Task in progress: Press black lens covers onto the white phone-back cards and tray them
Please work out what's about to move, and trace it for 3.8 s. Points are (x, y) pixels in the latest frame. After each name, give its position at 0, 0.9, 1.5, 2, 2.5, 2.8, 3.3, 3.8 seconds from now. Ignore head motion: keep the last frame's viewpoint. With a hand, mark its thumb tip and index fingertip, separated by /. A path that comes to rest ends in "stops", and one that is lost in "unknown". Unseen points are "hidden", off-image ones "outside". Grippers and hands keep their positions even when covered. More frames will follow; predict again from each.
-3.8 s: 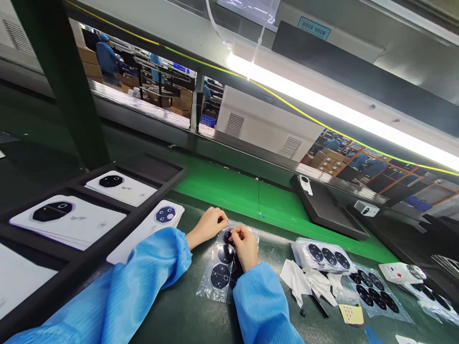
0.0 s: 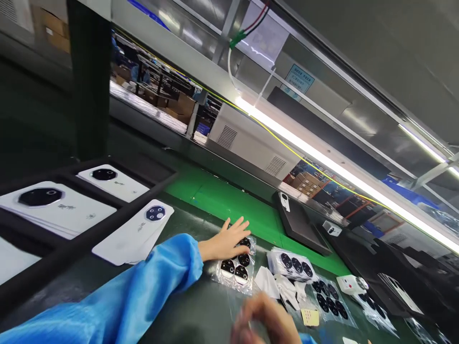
stack of white phone-back cards: (135, 234) (144, 230) (143, 232) (154, 229) (155, 231) (166, 237) (176, 289) (176, 292)
left hand: (248, 249)/(251, 234) (159, 221)/(171, 211) (139, 208)/(145, 203) (139, 208)/(145, 208) (157, 218)/(153, 224) (166, 230)/(164, 227) (164, 282)/(168, 265) (163, 276)/(165, 264)
right hand: (260, 326)/(254, 317) (170, 239)/(168, 227) (155, 242)/(161, 226) (162, 238)/(168, 226) (159, 241)/(171, 227) (174, 235)/(184, 227) (194, 275)/(188, 261) (195, 278)/(191, 264)

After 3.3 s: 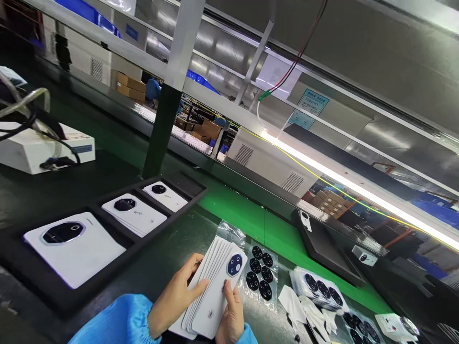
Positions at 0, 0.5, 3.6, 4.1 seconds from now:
stack of white phone-back cards: (214, 290) (214, 292) hidden outside
left hand: (209, 279)/(208, 267) (207, 275)/(206, 266) outside outside

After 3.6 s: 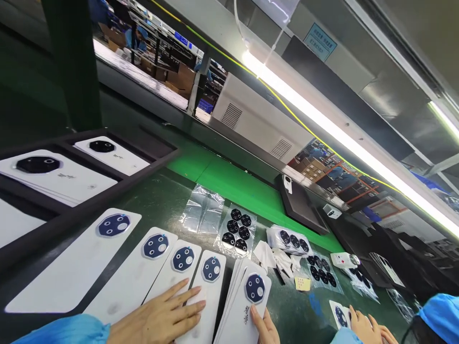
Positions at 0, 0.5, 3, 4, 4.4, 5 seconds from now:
stack of white phone-back cards: hidden (239, 311) (163, 192) stops
white phone-back card: (203, 302) (199, 298) (201, 289) stops
white phone-back card: hidden hidden (231, 301) (233, 288) stops
left hand: outside/(204, 321) (197, 343)/(221, 322) unknown

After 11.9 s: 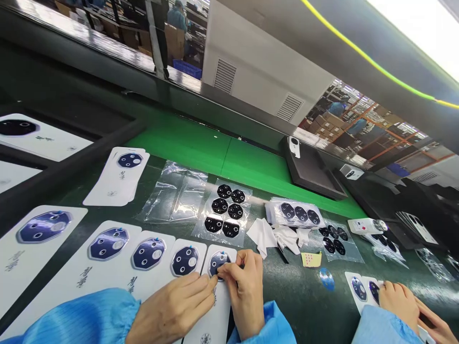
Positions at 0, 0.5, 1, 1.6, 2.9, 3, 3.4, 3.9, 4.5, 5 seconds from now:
left hand: (207, 293)/(211, 297) (207, 291)/(214, 294) (207, 292)/(213, 294) (207, 295)/(213, 298) (205, 281)/(211, 281) (205, 281)/(210, 282) (204, 281)/(210, 283) (202, 288)/(212, 286) (200, 286)/(209, 290) (201, 284)/(209, 287)
right hand: (232, 262)/(221, 271) (236, 263)/(224, 269) (235, 264)/(223, 272) (234, 266)/(222, 272) (240, 258)/(240, 251) (240, 257)/(237, 258) (241, 255)/(236, 256) (241, 256)/(237, 258) (225, 257)/(212, 263) (223, 255)/(213, 264)

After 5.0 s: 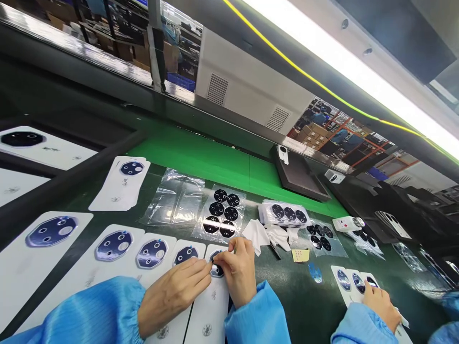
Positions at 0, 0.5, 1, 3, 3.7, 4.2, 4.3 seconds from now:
right hand: (221, 252)/(212, 260) (222, 249)/(215, 259) (218, 249)/(215, 260) (253, 241)/(250, 244) (215, 243)/(212, 248) stops

